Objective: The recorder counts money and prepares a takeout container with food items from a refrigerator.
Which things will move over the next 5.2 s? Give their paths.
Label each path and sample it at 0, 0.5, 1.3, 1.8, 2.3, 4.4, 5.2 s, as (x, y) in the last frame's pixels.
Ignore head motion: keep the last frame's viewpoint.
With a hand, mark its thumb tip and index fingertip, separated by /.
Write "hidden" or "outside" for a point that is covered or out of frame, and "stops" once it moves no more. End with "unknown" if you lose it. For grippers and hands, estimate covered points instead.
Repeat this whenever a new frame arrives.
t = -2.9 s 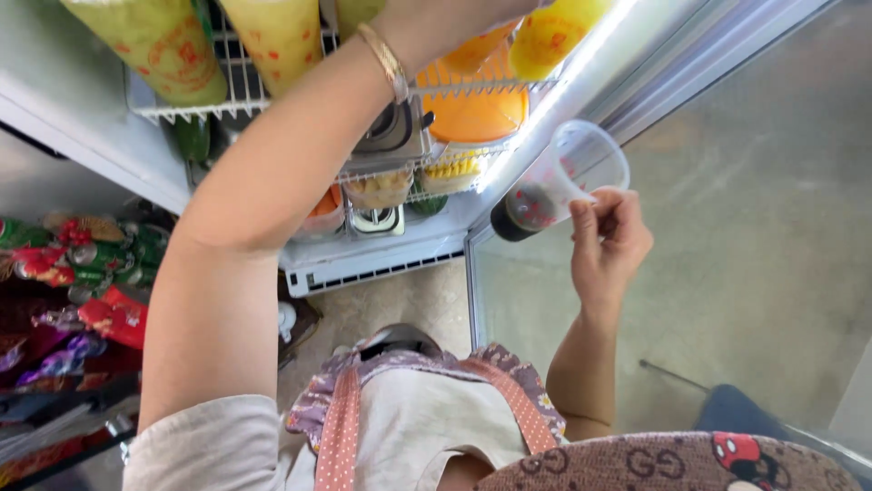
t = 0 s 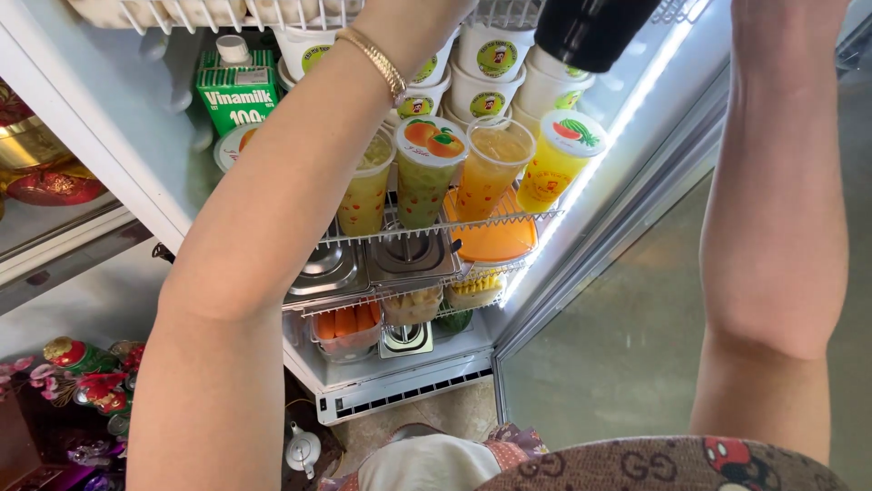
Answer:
square steel pan lid: (411, 254) (411, 254) (406, 263) (459, 261) (522, 244) hidden hidden
steel pan of pale cream: (413, 273) (413, 273) (413, 273) (413, 273) (413, 273) outside outside
small steel ladle: (455, 245) (455, 245) (455, 245) (455, 245) (455, 245) outside hidden
glass refrigerator door: (654, 321) (654, 321) (654, 321) (654, 321) (654, 321) outside hidden

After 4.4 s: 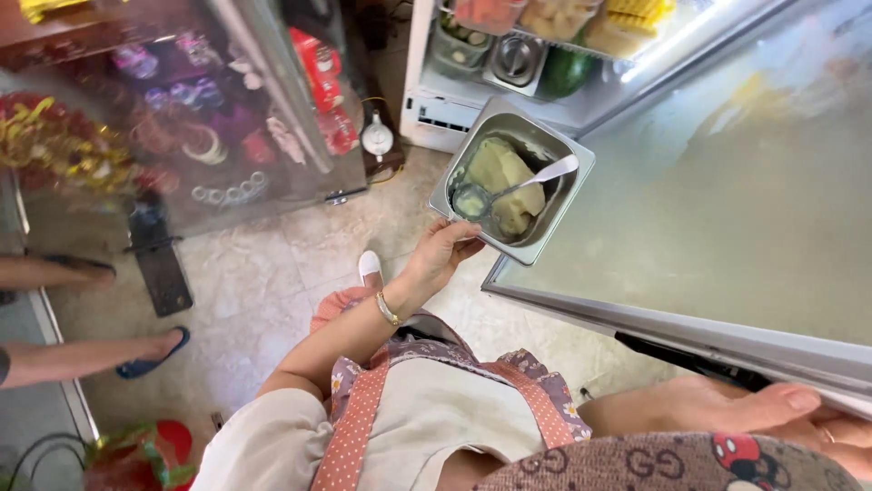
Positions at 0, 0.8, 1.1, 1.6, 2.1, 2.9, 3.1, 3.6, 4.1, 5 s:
steel pan of pale cream: (511, 180) outside outside outside outside outside outside outside outside outside
small steel ladle: (512, 188) outside outside outside outside outside outside outside outside outside
glass refrigerator door: (708, 218) (53, 445) hidden hidden hidden hidden hidden hidden hidden hidden
left hand: (469, 229)/(468, 225) outside outside outside outside outside outside outside outside outside
right hand: (779, 440)/outside outside outside outside outside outside outside outside outside outside

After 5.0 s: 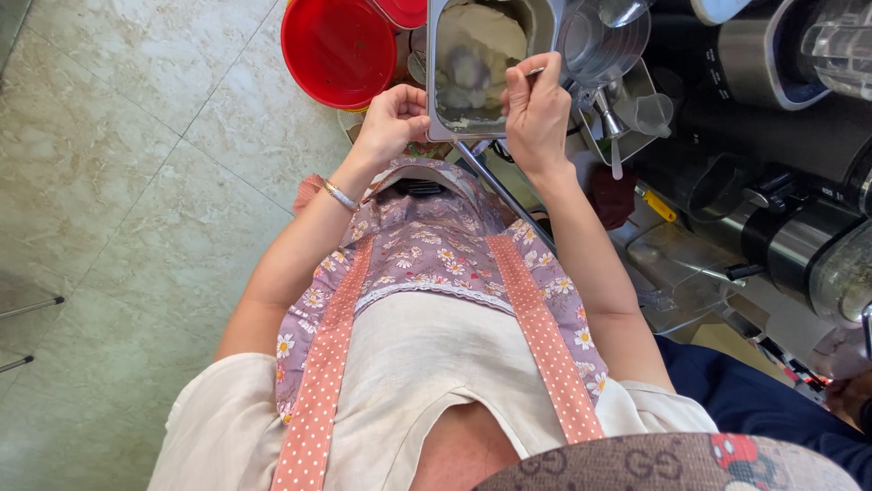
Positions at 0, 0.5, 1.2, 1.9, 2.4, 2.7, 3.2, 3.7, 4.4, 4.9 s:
small steel ladle: (496, 71) (490, 76) (515, 77) (511, 90) (496, 70) (510, 81) (508, 84) (512, 83) (509, 83) (524, 78)
right hand: (505, 69)/(518, 74) (493, 65)/(509, 65) (535, 75)/(539, 84) (554, 79)/(551, 92) (510, 100)/(515, 91) (517, 109)/(516, 100) (518, 100)/(518, 96) (518, 109)/(519, 105) (529, 97)/(528, 96) (540, 83)/(539, 83)

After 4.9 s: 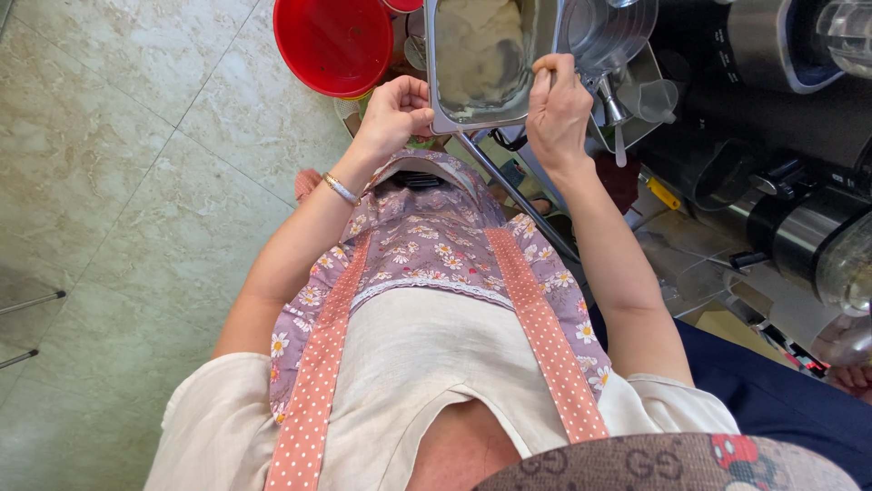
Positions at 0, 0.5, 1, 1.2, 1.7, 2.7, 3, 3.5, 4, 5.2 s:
small steel ladle: (523, 63) (504, 72) (496, 77) (505, 47) (486, 89) (508, 90) (515, 62) (525, 57) (536, 51) (521, 50)
left hand: (432, 109)/(431, 94) (431, 111)/(431, 96) (433, 110)/(433, 96) (433, 108)/(433, 95) (434, 107)/(433, 92) outside unknown
right hand: (539, 68)/(538, 67) (515, 79)/(515, 79) (514, 95)/(507, 69) (511, 86)/(507, 71) (504, 116)/(497, 106) (519, 98)/(519, 79) (523, 91)/(527, 65) (527, 89)/(518, 72) (559, 72)/(569, 26) (688, 133)/(686, 139)

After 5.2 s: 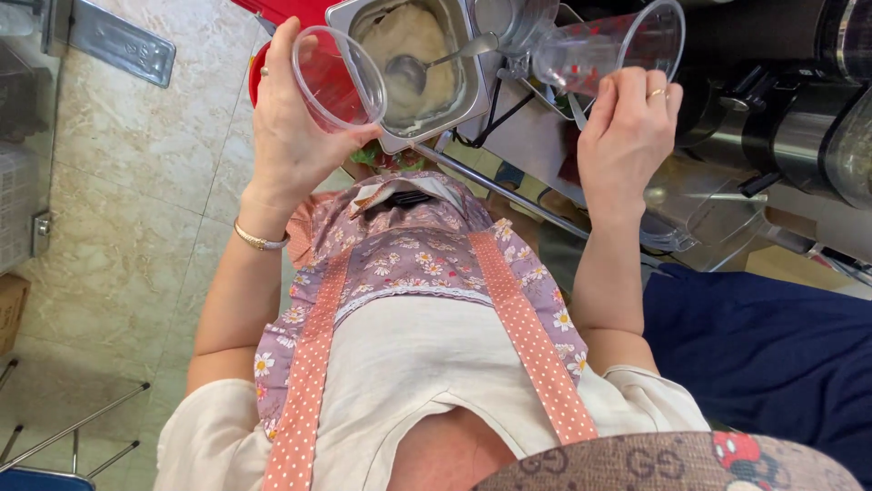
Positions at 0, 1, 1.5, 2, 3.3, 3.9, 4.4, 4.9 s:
small steel ladle: (439, 61) (439, 61) (428, 87) (421, 77) (399, 52) (434, 52) (416, 84) (425, 48)
clear plastic cup with red print: (338, 82) (363, 156) (398, 175) (394, 166) (316, 111) (341, 107) (339, 103) (335, 100)
left hand: (376, 133)/(296, 32) (379, 203)/(351, 120) (408, 215)/(387, 130) (406, 205)/(389, 128) (258, 76)/(305, 43) (293, 57)/(325, 54) (298, 54)/(326, 51) (297, 50)/(335, 45)
right hand: (608, 87)/(608, 94) (498, 83)/(512, 46) (448, 102)/(439, 89) (442, 107)/(428, 91) (430, 92)/(413, 74) (450, 102)/(432, 89) (452, 86)/(448, 83) (440, 81)/(432, 71)

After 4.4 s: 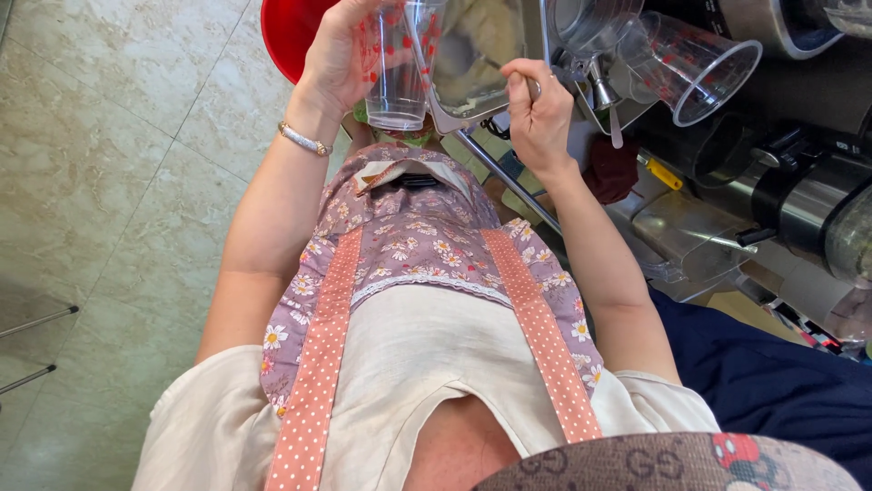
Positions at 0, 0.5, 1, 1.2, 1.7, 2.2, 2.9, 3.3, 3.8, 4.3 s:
small steel ladle: (482, 60) (504, 23) (514, 49) (483, 52) (484, 46) (483, 52) (509, 21) (494, 58) (485, 55) (493, 48)
right hand: (517, 72)/(514, 68) (506, 63)/(502, 51) (527, 36)/(521, 36) (520, 31)/(515, 32) (517, 34)/(512, 36) (519, 37)/(513, 39) (527, 21)/(520, 28) (522, 30)/(514, 36) (523, 32)/(518, 34) (523, 49)/(518, 46)

